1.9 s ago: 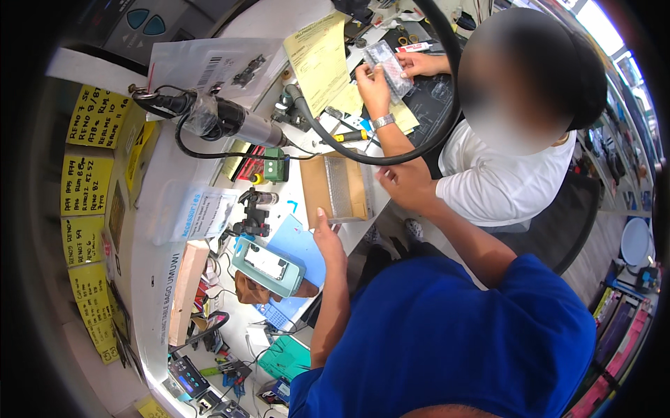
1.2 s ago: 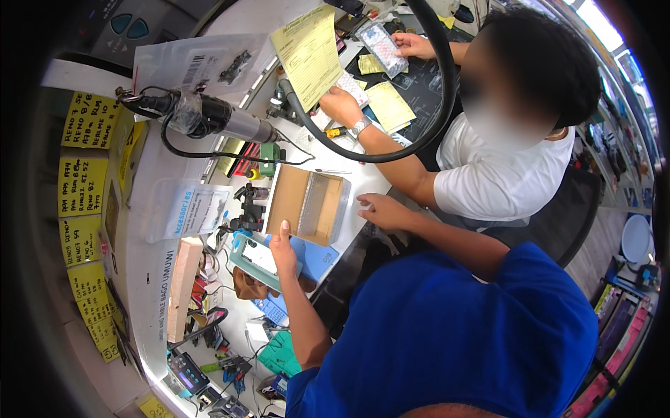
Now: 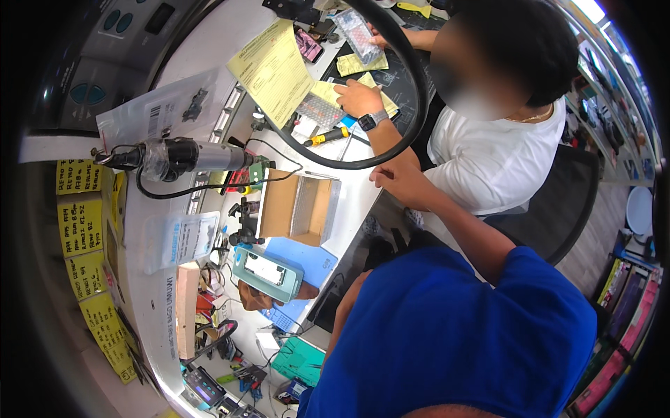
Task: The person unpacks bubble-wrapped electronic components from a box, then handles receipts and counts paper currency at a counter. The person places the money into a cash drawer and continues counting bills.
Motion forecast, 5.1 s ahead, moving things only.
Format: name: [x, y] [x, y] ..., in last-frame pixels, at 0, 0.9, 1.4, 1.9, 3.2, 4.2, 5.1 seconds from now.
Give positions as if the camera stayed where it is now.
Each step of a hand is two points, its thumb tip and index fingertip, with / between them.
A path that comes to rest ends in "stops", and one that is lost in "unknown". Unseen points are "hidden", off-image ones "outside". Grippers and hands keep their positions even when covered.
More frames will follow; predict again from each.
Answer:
plastic-wrapped electronic component: [358, 34] [358, 34] [364, 33] [402, 150] [316, 205] stops
bubble wrap pouch: [307, 207] [307, 207] [307, 207] [307, 207] [305, 202] [275, 215] [313, 248]
left hand: [385, 283]/[390, 282] [376, 277]/[380, 277] [362, 268]/[369, 267] [333, 226]/[318, 215] [304, 217]/[295, 217] [267, 217]/[267, 216] [299, 250]/[304, 243]
right hand: [375, 178]/[378, 182] [393, 95]/[384, 99] [346, 72]/[338, 75] [418, 170]/[418, 172] [347, 210]/[347, 207] [380, 185]/[378, 185] [335, 119]/[340, 95]

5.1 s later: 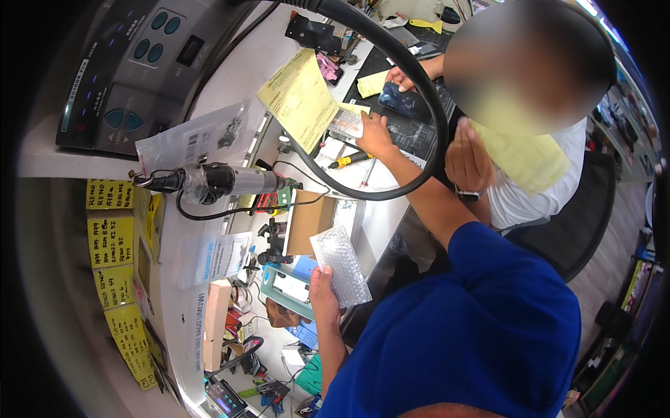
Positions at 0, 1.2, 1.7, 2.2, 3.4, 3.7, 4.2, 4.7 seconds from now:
bubble wrap pouch: [341, 266] [358, 235] [434, 168] [436, 129] [359, 66] [359, 66] hidden hidden
yellow paper receipt: [520, 155] [520, 155] [455, 199] [446, 212] [321, 232] [341, 228] [363, 241] [371, 229]
left hand: [327, 269]/[332, 262] [354, 234]/[357, 229] [459, 234]/[437, 157] [442, 209]/[448, 193] [312, 261]/[305, 248] [330, 258]/[324, 247] [350, 274]/[337, 263] [342, 282]/[326, 273]
right hand: [358, 140]/[361, 116] [372, 200]/[362, 203] [447, 186]/[432, 192] [426, 161]/[414, 160] [390, 189]/[382, 194] [351, 227]/[342, 217] [359, 265]/[347, 252] [366, 246]/[348, 251]

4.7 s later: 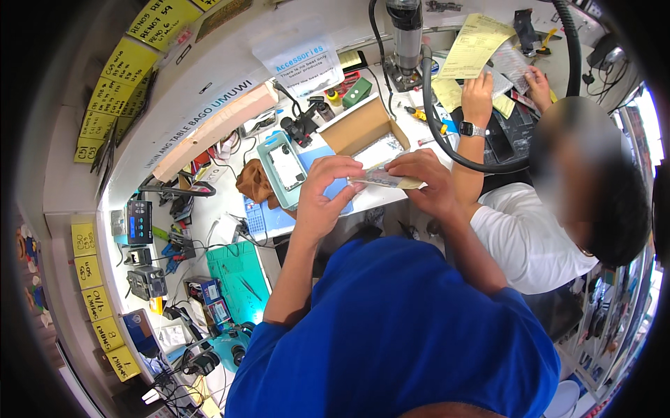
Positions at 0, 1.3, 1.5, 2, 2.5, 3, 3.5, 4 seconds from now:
yellow paper receipt: [387, 181] [358, 183] [358, 188] [363, 190] [357, 191] [343, 189] [338, 220] [337, 243]
left hand: [361, 190]/[359, 170] [360, 177]/[374, 165] [358, 184]/[370, 170] [362, 189]/[372, 172] [349, 182]/[365, 169] [336, 180]/[357, 167] [329, 218]/[347, 201] [333, 241]/[346, 223]
right hand: [403, 182]/[392, 170] [397, 191]/[392, 193] [396, 193]/[393, 197] [399, 193]/[395, 198] [429, 186]/[417, 195] [501, 151]/[496, 145] [447, 89]/[453, 87] [453, 88]/[455, 81]

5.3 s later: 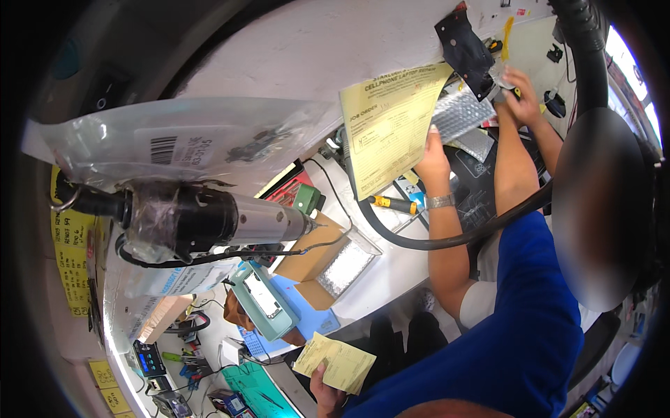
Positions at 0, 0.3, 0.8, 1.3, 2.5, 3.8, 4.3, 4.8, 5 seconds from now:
yellow paper receipt: [335, 363] [337, 360] [337, 362] [332, 360] [392, 404] hidden hidden hidden hidden
left hand: [317, 365]/[325, 348] [321, 363]/[329, 346] [319, 363]/[329, 346] [313, 360]/[320, 337] [355, 361]/[398, 350] unknown
right hand: [501, 93]/[510, 90] [498, 87]/[505, 86] [492, 109]/[496, 110] [463, 126]/[467, 125] [410, 416]/[412, 404] unknown

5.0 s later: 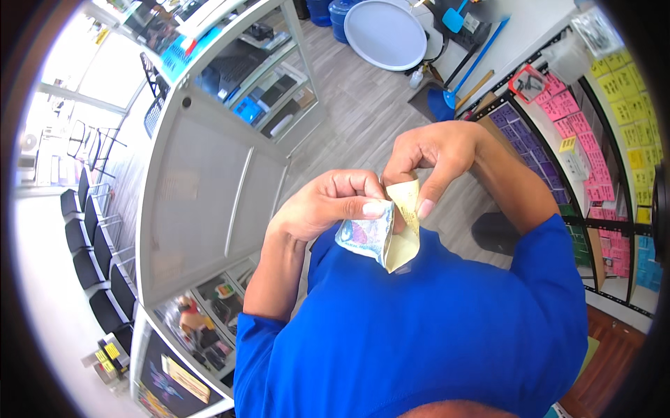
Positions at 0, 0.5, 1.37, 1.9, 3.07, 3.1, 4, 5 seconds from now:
yellow paper receipt: [403, 224] outside outside outside outside outside [199, 26] outside
folded banknotes: [365, 230] outside outside outside outside outside outside [368, 15]
left hand: [376, 207]/[379, 209] outside outside outside outside outside outside [376, 23]/[374, 45]
right hand: [427, 224]/[424, 204] outside outside outside outside outside [186, 13]/[180, 21] outside

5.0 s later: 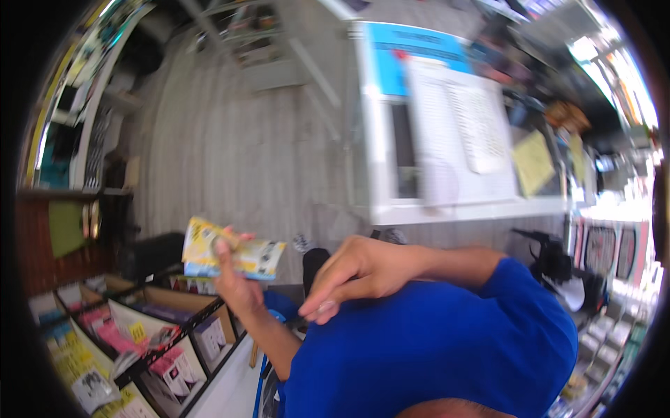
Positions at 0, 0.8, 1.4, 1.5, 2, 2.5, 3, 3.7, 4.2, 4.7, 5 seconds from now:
folded banknotes: [232, 252] [96, 185] [80, 160] [76, 150] [81, 130] [74, 129] hidden hidden hidden hidden hidden
left hand: [217, 244]/[225, 230] [94, 184]/[101, 173] [80, 161]/[82, 161] [76, 149]/[78, 149] [82, 132]/[82, 134] [63, 132]/[60, 134] [87, 116]/[85, 113] [110, 97]/[116, 98] [146, 151]/[151, 143] [336, 94]/[321, 125] [431, 92]/[405, 109]
right hand: [324, 303]/[302, 306] [127, 136]/[130, 144] [88, 131]/[94, 129] [90, 118]/[93, 119] [96, 93]/[96, 95] [83, 99]/[84, 104] [87, 90]/[90, 91] [107, 99]/[110, 103] [146, 149]/[150, 153] [376, 346]/[338, 334] [550, 188]/[535, 218]

